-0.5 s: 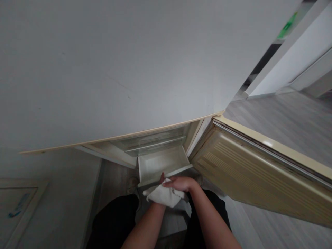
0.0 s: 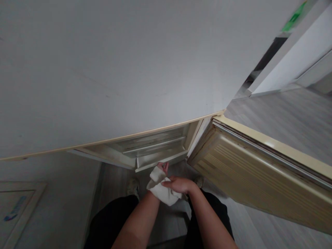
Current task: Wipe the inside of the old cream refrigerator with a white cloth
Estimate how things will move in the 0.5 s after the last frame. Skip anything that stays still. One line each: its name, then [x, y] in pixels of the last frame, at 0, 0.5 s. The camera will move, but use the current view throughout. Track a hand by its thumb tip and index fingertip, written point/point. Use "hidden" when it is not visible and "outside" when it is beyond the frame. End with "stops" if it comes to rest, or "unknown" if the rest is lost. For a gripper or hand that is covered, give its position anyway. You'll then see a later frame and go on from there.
white cloth: [164, 188] [171, 187]
right hand: [162, 184]/[162, 190] [169, 163]/[166, 169]

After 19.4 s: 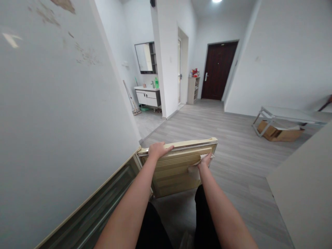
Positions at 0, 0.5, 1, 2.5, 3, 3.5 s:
white cloth: hidden hidden [195, 170] hidden hidden [163, 180]

